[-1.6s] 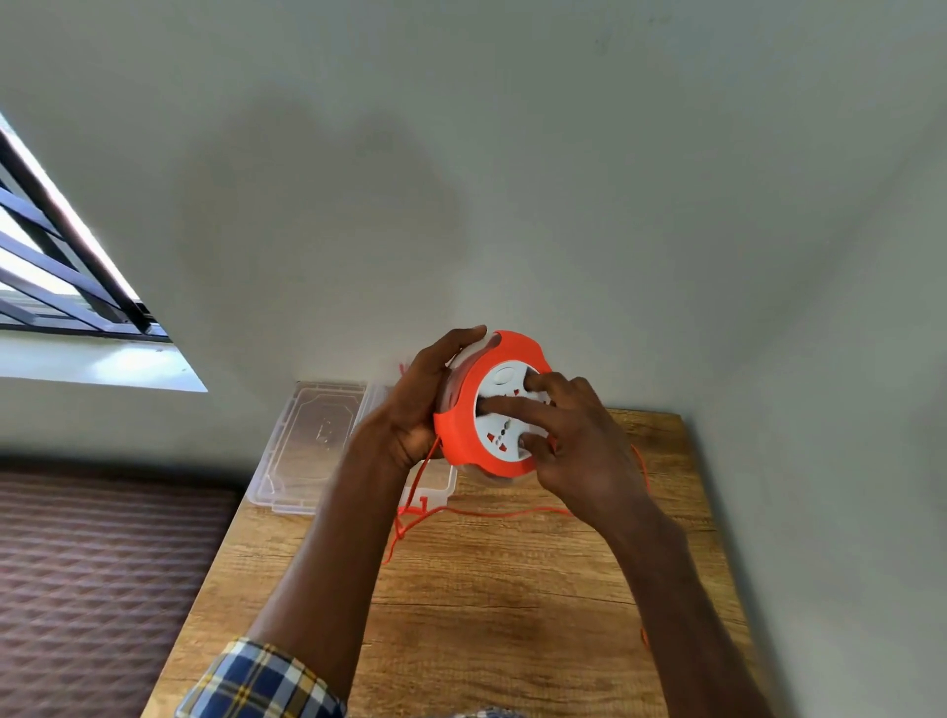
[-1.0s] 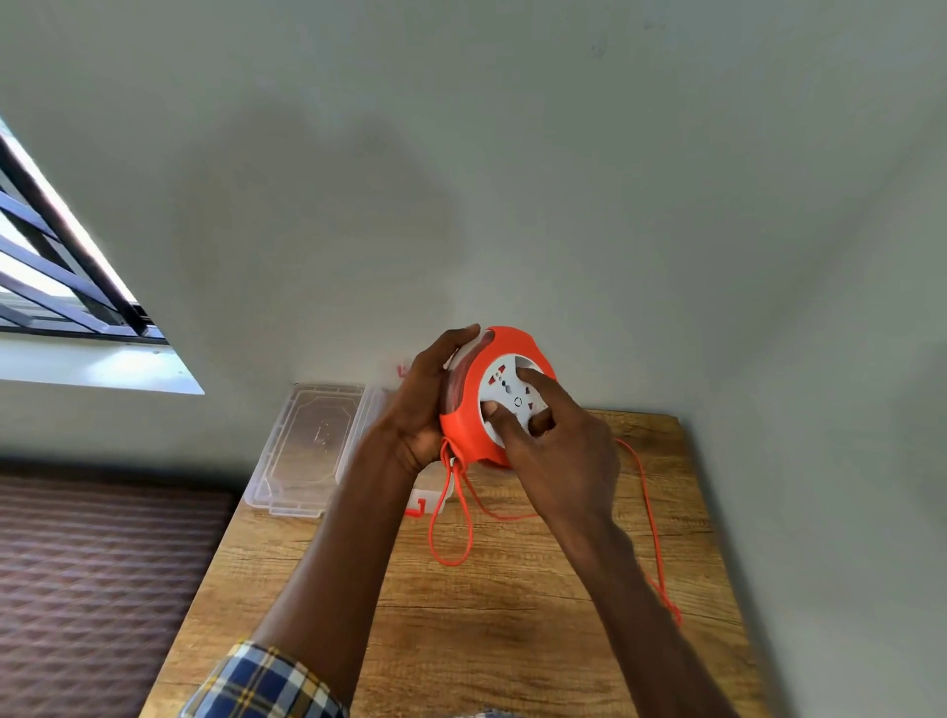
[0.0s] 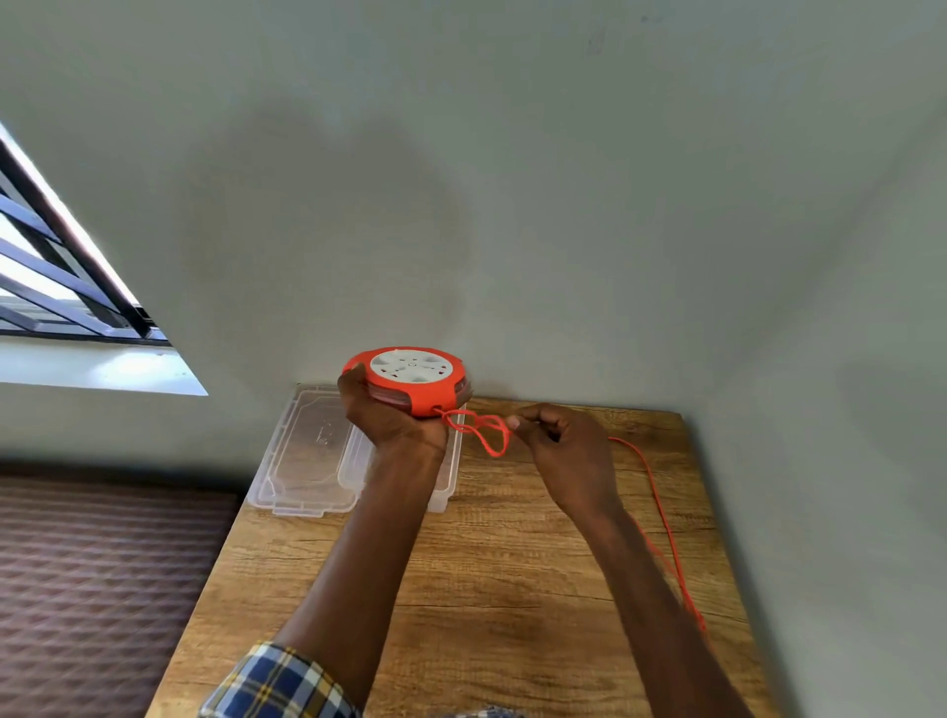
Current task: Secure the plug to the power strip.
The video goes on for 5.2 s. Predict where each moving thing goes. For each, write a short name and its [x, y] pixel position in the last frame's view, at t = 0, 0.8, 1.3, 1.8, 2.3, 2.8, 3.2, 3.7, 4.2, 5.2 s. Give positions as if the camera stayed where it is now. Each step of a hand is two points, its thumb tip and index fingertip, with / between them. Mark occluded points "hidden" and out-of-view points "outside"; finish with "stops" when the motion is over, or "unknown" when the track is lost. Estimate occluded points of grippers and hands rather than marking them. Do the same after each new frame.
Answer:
orange and white round power strip reel with cord: [410, 379] [414, 387] [411, 386] [432, 394] [432, 389] [442, 395] [442, 390] [442, 391] [429, 391] [443, 388]
left hand: [369, 362]/[404, 343] [374, 368]/[407, 355] [368, 371]/[402, 357] [393, 374]/[428, 358] [389, 369]/[423, 357] [402, 371]/[428, 354] [402, 368]/[433, 356] [405, 369]/[433, 356] [389, 373]/[420, 359] [404, 365]/[435, 352]
right hand: [510, 417]/[504, 418] [500, 433]/[486, 416] [511, 441]/[472, 429] [480, 459]/[485, 453] [482, 452]/[481, 430] [511, 413]/[505, 434] [497, 446]/[505, 441] [503, 433]/[496, 421] [473, 470]/[481, 429] [506, 444]/[496, 430]

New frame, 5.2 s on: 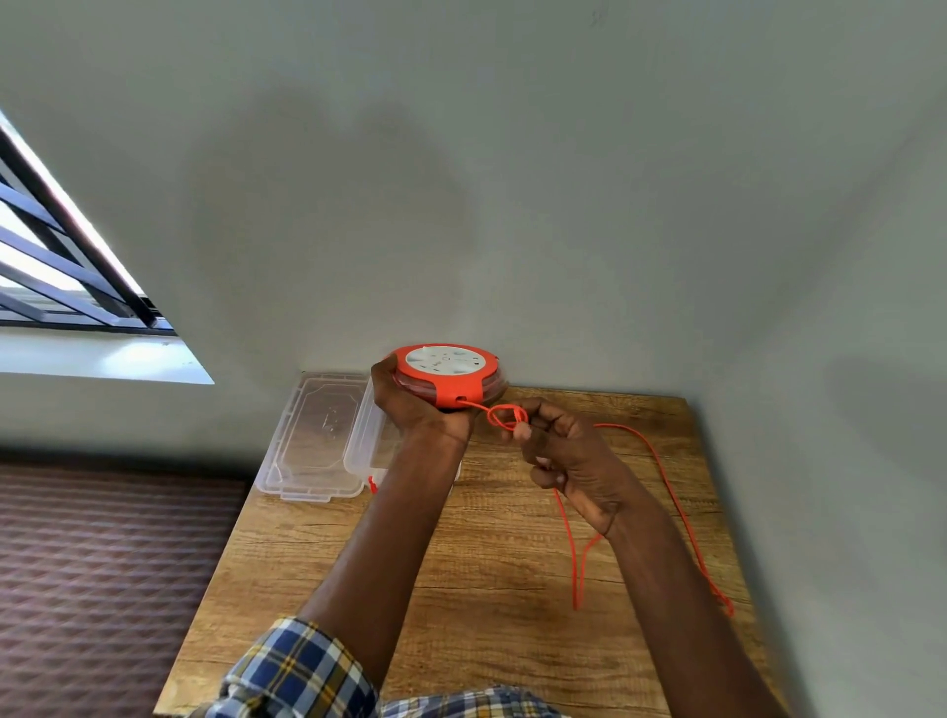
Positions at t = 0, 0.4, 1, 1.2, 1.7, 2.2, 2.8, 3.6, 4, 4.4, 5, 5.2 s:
orange and white round power strip reel with cord: [447, 373] [446, 371] [451, 368] [458, 371] [421, 366] [413, 363] [385, 368] [490, 364] [502, 367] [511, 373] stops
left hand: [408, 349]/[438, 337] [408, 348]/[438, 335] [415, 345]/[449, 332] [421, 349]/[453, 337] [382, 345]/[416, 329] [368, 345]/[408, 330] [334, 357]/[378, 332] [457, 308]/[509, 331] [471, 314]/[514, 328] [490, 318]/[530, 339] [478, 323]/[519, 347] [490, 322]/[521, 342]
right hand: [510, 427]/[500, 413] [508, 419]/[503, 409] [517, 403]/[510, 400] [530, 393]/[520, 396] [572, 448]/[555, 421] [499, 416]/[482, 410] [593, 382]/[610, 393] [506, 398]/[493, 346] [504, 391]/[511, 332] [505, 355]/[539, 350] [513, 414]/[499, 362] [500, 402]/[521, 345]

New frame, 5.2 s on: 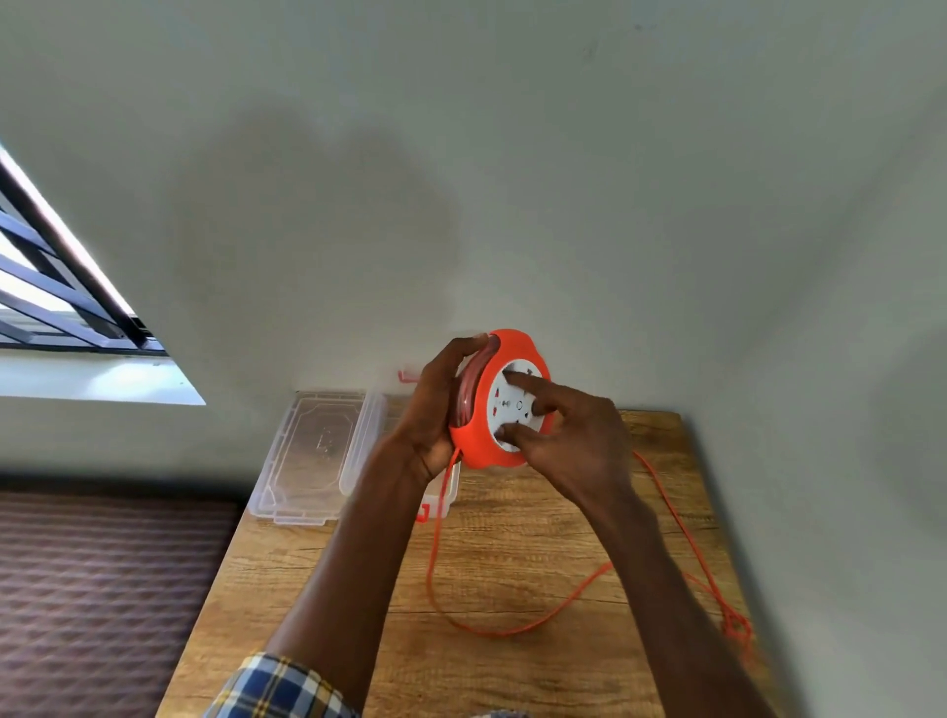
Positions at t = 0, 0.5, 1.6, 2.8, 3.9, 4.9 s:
right hand: [498, 424]/[517, 367] [512, 386]/[536, 364] [515, 429]/[505, 381] [517, 434]/[498, 385] [524, 434]/[501, 392] [525, 420]/[512, 376]

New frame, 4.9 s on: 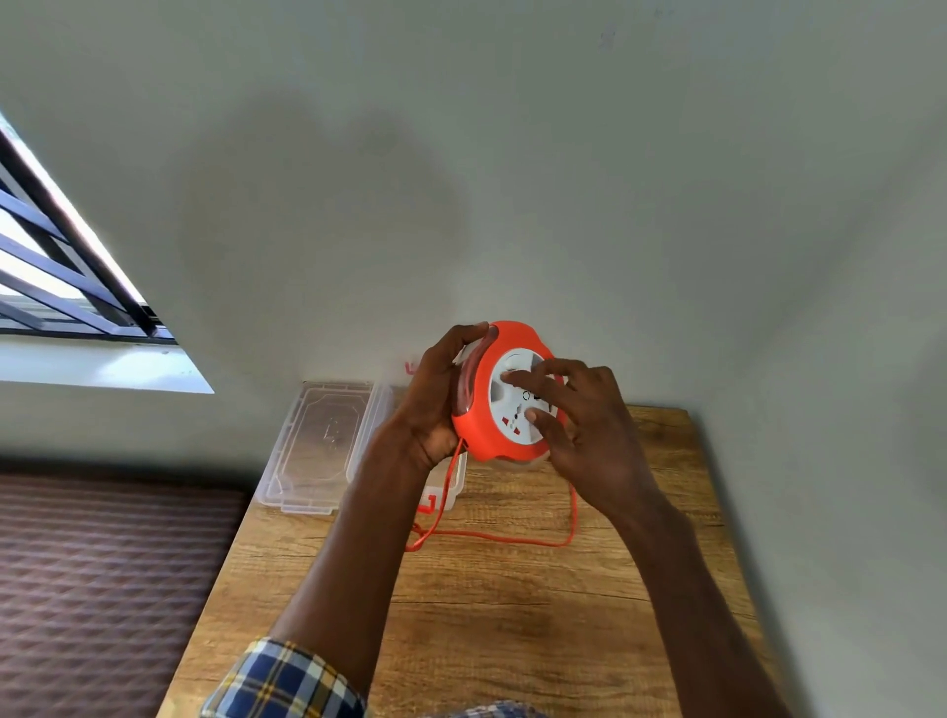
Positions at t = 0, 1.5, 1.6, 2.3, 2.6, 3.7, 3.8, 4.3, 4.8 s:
orange and white round power strip reel with cord: [507, 391] [509, 394] [508, 390] [437, 377] [429, 391] [449, 382] [446, 382] [449, 380] [453, 378]
left hand: [491, 332]/[529, 357] [495, 335]/[530, 359] [488, 331]/[526, 354] [389, 366]/[432, 350] [385, 375]/[421, 360] [419, 364]/[439, 360] [417, 363]/[446, 362] [423, 363]/[445, 356] [427, 360]/[449, 351]
right hand: [534, 413]/[522, 369] [502, 405]/[540, 353] [505, 403]/[534, 353] [470, 446]/[469, 396] [462, 445]/[457, 422] [528, 384]/[501, 426] [527, 396]/[488, 425] [530, 408]/[502, 404] [529, 432]/[520, 410]

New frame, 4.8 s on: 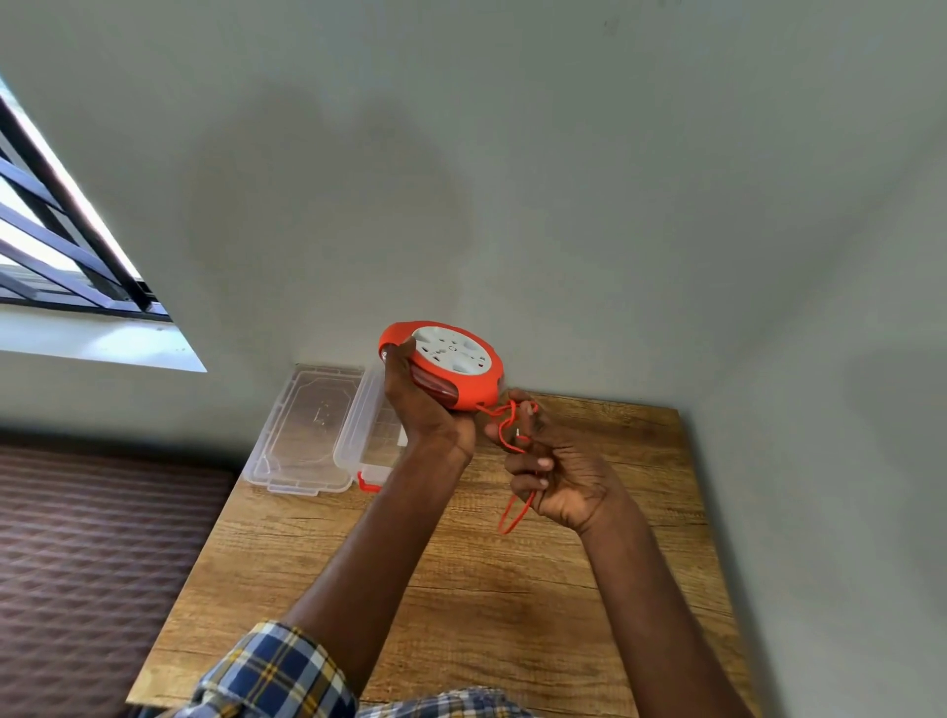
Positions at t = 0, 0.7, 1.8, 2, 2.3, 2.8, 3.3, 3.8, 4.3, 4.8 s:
orange and white round power strip reel with cord: [444, 364] [442, 364] [446, 363] [448, 360] [454, 356] [447, 355] [417, 356] [435, 366] [494, 394] [512, 382]
left hand: [418, 345]/[441, 337] [417, 345]/[443, 338] [416, 344]/[439, 332] [418, 342]/[444, 328] [423, 340]/[452, 325] [413, 338]/[442, 323] [386, 337]/[417, 319] [405, 348]/[446, 327] [471, 360]/[506, 360] [496, 345]/[533, 350]
right hand: [516, 420]/[508, 398] [528, 386]/[494, 384] [503, 424]/[484, 436] [507, 416]/[486, 427] [495, 425]/[497, 431] [497, 400]/[501, 421] [533, 397]/[547, 449] [565, 415]/[555, 392] [489, 418]/[507, 361] [504, 364]/[541, 356]

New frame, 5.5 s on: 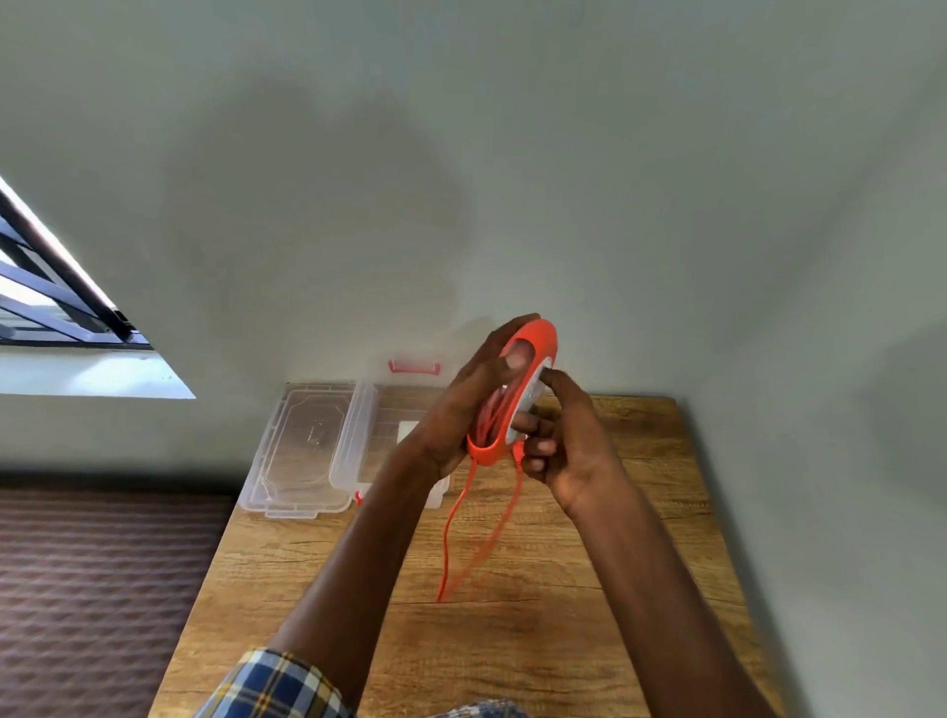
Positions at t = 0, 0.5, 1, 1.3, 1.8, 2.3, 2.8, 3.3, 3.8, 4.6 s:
orange and white round power strip reel with cord: [513, 391] [486, 396] [494, 397] [489, 393] [486, 404] [498, 388] [484, 391] [488, 396] [500, 388] [491, 402]
left hand: [520, 353]/[533, 338] [461, 334]/[516, 364] [484, 334]/[523, 368] [467, 330]/[514, 359] [476, 334]/[513, 371] [497, 326]/[523, 354] [471, 320]/[518, 359] [490, 325]/[521, 367] [490, 319]/[532, 357] [492, 331]/[525, 373]
right hand: [542, 368]/[521, 404] [512, 424]/[484, 376] [488, 410]/[526, 358] [504, 400]/[517, 366] [507, 444]/[488, 388] [496, 395]/[529, 359] [515, 426]/[505, 373] [491, 429]/[508, 366] [529, 412]/[522, 366] [494, 437]/[499, 381]

